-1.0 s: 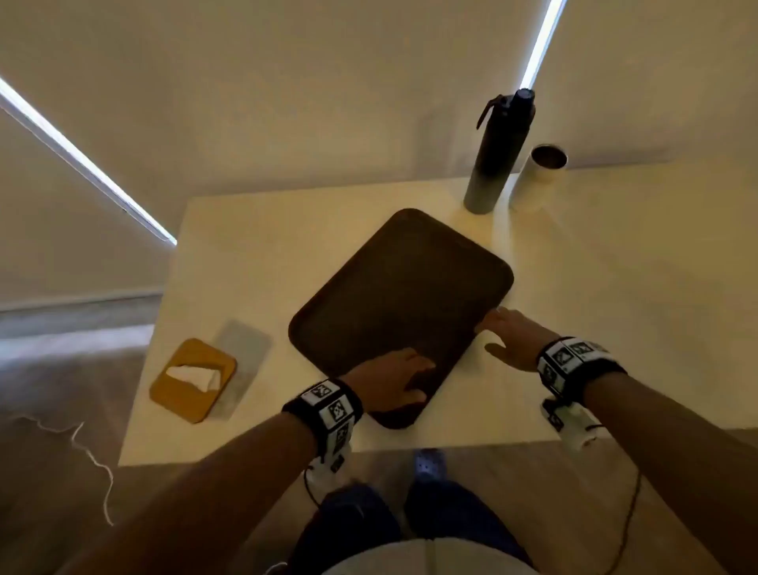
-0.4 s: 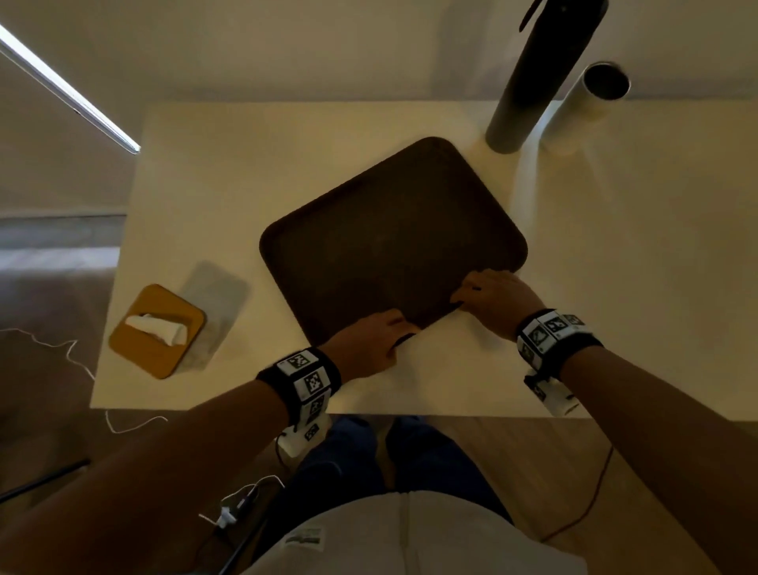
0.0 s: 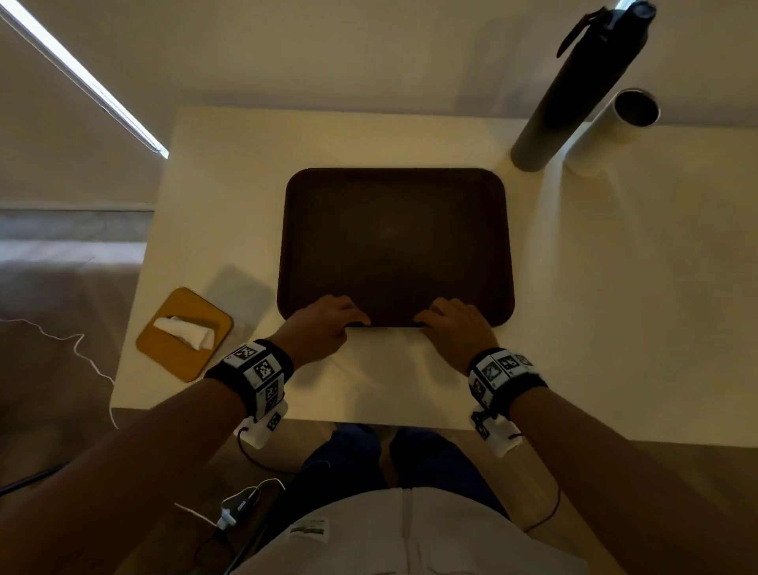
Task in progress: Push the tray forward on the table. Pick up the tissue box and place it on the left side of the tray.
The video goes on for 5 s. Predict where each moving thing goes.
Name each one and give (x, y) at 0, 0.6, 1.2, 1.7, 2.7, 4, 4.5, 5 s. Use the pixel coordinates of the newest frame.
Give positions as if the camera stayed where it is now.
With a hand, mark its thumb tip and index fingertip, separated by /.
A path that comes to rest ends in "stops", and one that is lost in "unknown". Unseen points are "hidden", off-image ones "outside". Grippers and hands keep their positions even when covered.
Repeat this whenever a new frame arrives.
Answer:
dark brown tray: (396, 245) (397, 246) (387, 202) (386, 196) stops
yellow-topped tissue box: (185, 333) (185, 333) (185, 333) (185, 333) (183, 334) (198, 161) (219, 138) (220, 139)
left hand: (345, 329)/(367, 317) (315, 327)/(277, 275) (303, 271)/(273, 233) (301, 265)/(271, 227) (170, 363)/(148, 309) (162, 192)/(170, 138) (186, 162)/(192, 116) (187, 164)/(202, 106)
right hand: (425, 331)/(420, 319) (474, 329)/(513, 288) (458, 281)/(498, 245) (456, 275)/(494, 239) (260, 354)/(257, 291) (198, 196)/(213, 130) (217, 163)/(233, 110) (182, 174)/(245, 135)

